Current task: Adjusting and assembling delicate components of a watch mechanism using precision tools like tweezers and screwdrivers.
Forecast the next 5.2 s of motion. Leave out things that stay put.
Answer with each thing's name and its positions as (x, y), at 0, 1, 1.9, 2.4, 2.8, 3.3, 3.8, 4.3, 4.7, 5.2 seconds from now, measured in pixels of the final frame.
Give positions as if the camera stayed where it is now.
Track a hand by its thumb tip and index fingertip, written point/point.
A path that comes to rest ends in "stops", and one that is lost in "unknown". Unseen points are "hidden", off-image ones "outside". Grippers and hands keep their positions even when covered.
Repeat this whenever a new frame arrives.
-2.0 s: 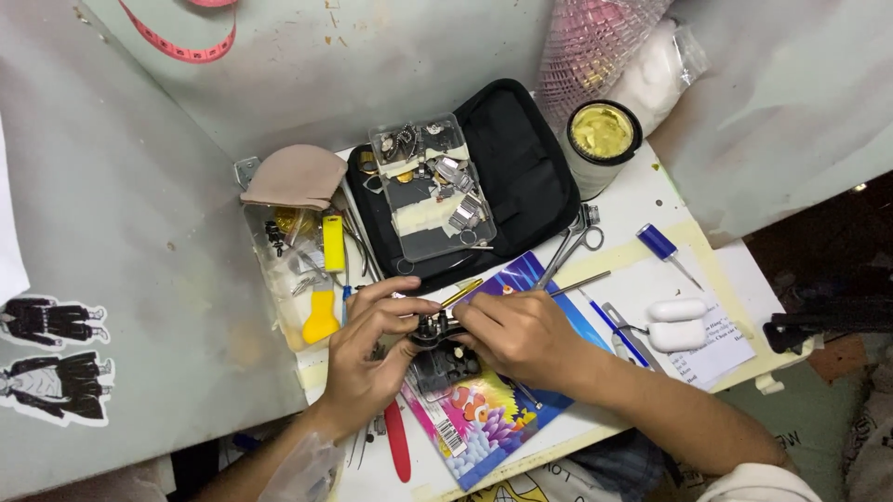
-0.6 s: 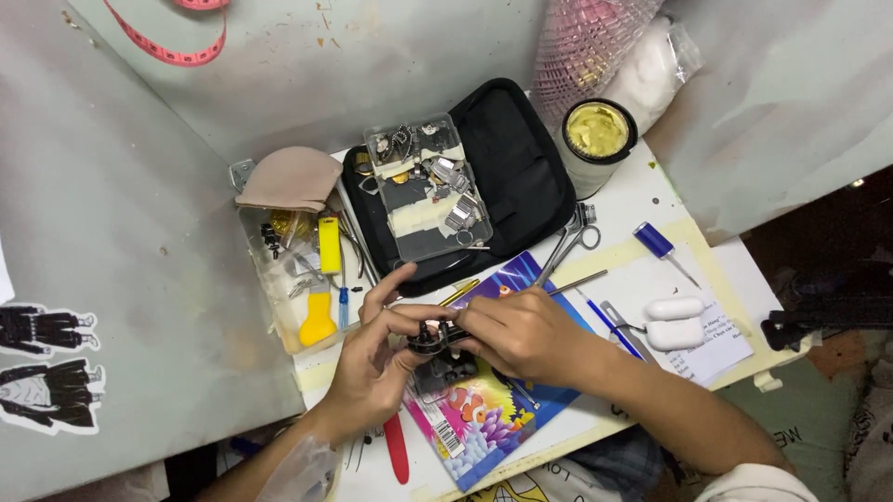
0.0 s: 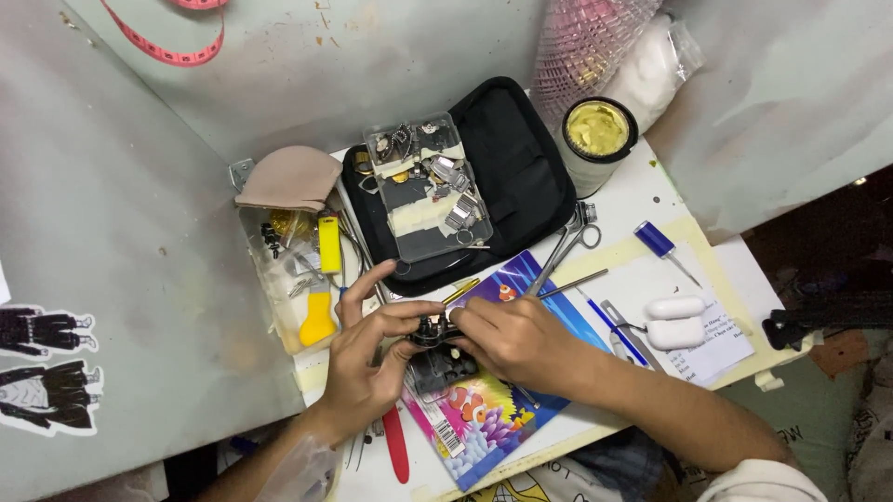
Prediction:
metal watch case opener wrench: (441, 332) (447, 338) (447, 335) (443, 334) (454, 333) (461, 335) (459, 340) (456, 338) (459, 338) (463, 340)
left hand: (415, 335)/(412, 336) (437, 352)/(430, 339) (421, 338)/(423, 338) (413, 334)/(419, 341) (433, 338)/(434, 316) (437, 345)/(446, 332) (437, 346)/(445, 340) (431, 338)/(431, 340) stops
right hand: (452, 331)/(463, 326) (461, 334)/(476, 326) (457, 335)/(468, 329) (452, 336)/(468, 337) (439, 358)/(476, 334) (433, 362)/(462, 330) (438, 360)/(459, 353) (441, 353)/(453, 352) (440, 353)/(457, 352) (433, 356)/(458, 366)

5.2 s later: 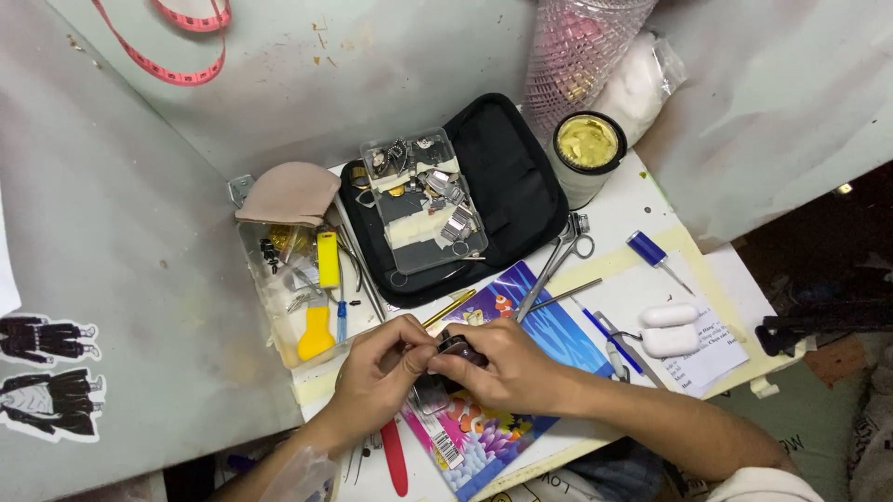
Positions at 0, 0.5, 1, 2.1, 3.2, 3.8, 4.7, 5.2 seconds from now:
metal watch case opener wrench: (459, 347) (454, 347) (452, 345) (454, 358) (440, 323) (431, 314) (416, 295) (414, 295)
left hand: (433, 348)/(431, 353) (427, 348)/(441, 339) (436, 354)/(443, 333) (449, 375)/(436, 365) (397, 337)/(401, 318) (384, 318)/(385, 306) (356, 303)/(367, 296) (361, 305)/(363, 298)
right hand: (430, 363)/(455, 373) (437, 362)/(443, 360) (440, 360)/(444, 347) (457, 372)/(425, 313) (455, 345)/(454, 313) (464, 320)/(479, 337) (492, 270)/(462, 282) (486, 281)/(499, 316)

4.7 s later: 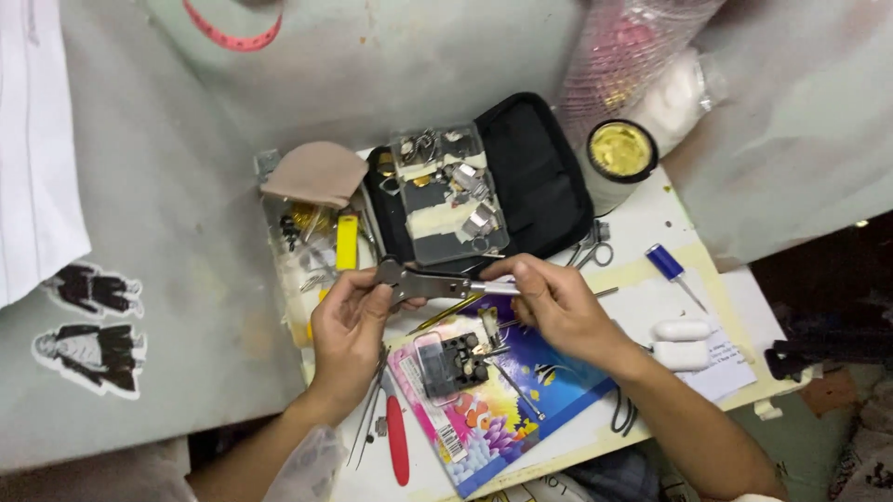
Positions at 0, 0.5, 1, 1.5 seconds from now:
right hand: (520, 268)/(488, 277) (515, 278)/(522, 315) (520, 277)/(516, 307) (518, 278)/(522, 312)

